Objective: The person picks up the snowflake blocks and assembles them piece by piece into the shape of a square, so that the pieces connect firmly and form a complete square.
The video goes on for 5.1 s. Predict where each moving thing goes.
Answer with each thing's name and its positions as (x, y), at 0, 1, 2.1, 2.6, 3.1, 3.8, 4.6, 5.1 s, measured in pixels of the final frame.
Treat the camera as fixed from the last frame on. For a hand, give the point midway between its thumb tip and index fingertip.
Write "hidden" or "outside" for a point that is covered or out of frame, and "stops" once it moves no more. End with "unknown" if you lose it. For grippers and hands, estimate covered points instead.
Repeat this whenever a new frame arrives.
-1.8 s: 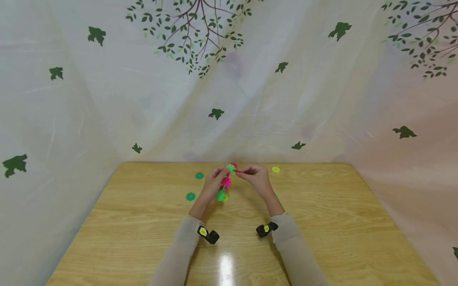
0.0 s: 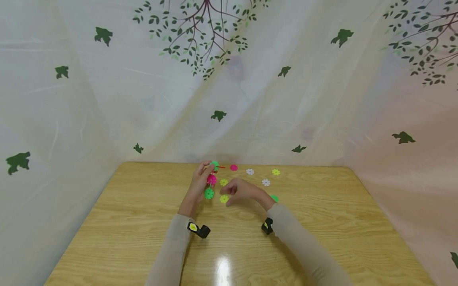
multicolored snowflake block assembly: (212, 180) (214, 181) (216, 181) (217, 183) stops
yellow snowflake block: (224, 199) (228, 198) (231, 181) (235, 173) stops
left hand: (215, 164) (217, 165) (219, 166) (220, 168) (220, 168) (223, 168) (224, 171) (225, 171)
right hand: (224, 199) (228, 198) (234, 179) (238, 171) stops

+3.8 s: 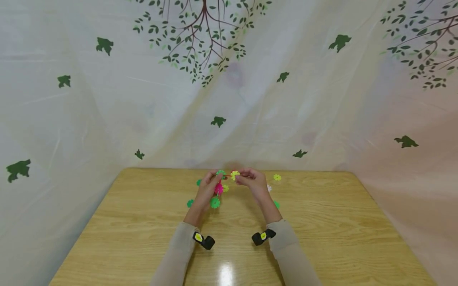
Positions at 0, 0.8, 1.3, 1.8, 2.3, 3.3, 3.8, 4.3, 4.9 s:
green snowflake block: (277, 204) (277, 204) (277, 204) (277, 204) (277, 204) (277, 204) (271, 202) (261, 194) (247, 183)
right hand: (238, 175) (237, 175) (237, 174) (238, 175) (244, 178) (274, 203) (271, 202) (262, 192) (248, 182)

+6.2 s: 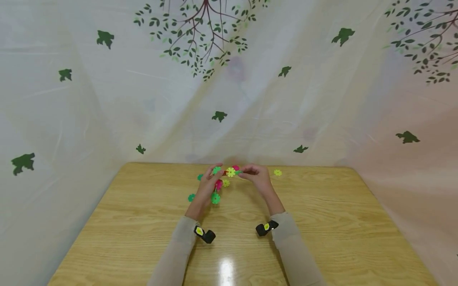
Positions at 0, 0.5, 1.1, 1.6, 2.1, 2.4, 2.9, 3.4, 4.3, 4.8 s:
white snowflake block: (267, 183) (267, 183) (267, 183) (267, 183) (267, 183) (267, 183) (268, 183) (267, 185) (257, 180) (248, 171)
right hand: (240, 172) (241, 173) (241, 173) (241, 174) (252, 173) (266, 177) (269, 183) (268, 185) (259, 178) (250, 170)

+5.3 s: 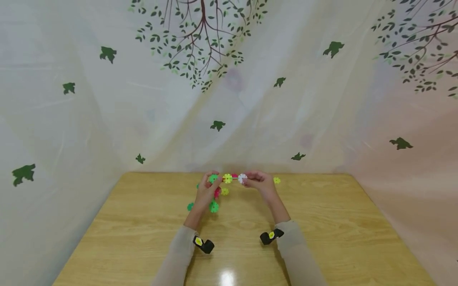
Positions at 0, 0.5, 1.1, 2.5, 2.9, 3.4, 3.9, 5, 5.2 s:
multicolored snowflake block assembly: (218, 193) (217, 194) (217, 193) (229, 209) (237, 217) (240, 221) (241, 221) stops
red snowflake block: (221, 179) hidden hidden (230, 193) (229, 201) (228, 212) stops
yellow snowflake block: (228, 178) (228, 179) (228, 178) (235, 189) (231, 198) (228, 204) stops
green snowflake block: (235, 179) (235, 180) (235, 180) (240, 186) (235, 191) (228, 198) stops
white snowflake block: (243, 179) (242, 180) (240, 180) (244, 182) (234, 186) (228, 190) stops
left hand: (221, 175) (222, 176) (222, 175) (232, 194) (233, 198) (228, 190) (229, 191) stops
right hand: (246, 178) (245, 179) (243, 179) (246, 179) (234, 181) (228, 187) (250, 178) (276, 179) (276, 180)

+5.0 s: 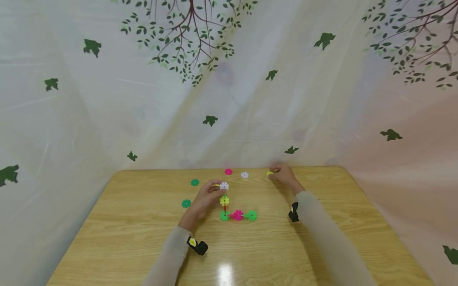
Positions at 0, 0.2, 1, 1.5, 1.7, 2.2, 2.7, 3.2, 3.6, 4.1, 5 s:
yellow snowflake block: (270, 173) (270, 174) (268, 177) (263, 181) (254, 183) (236, 183) (232, 184) (230, 184) (229, 185) stops
right hand: (270, 173) (270, 174) (269, 177) (265, 181) (256, 181) (239, 182) (236, 185) (232, 185) (232, 185) (232, 186) (229, 188)

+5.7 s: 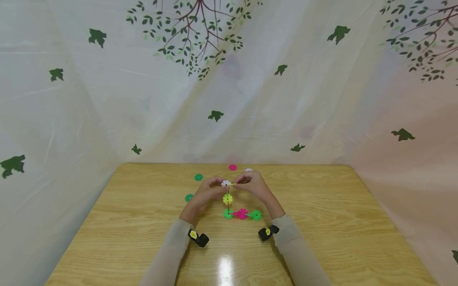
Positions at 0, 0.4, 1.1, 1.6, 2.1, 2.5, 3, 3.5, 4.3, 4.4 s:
white snowflake block: (248, 170) (248, 170) (248, 170) (248, 171) (248, 173) (250, 177) (252, 181) (247, 182) (242, 183) (242, 184)
right hand: (234, 184) (237, 178) (243, 168) (249, 171) (249, 173) (250, 177) (251, 181) (248, 182) (242, 182) (242, 183)

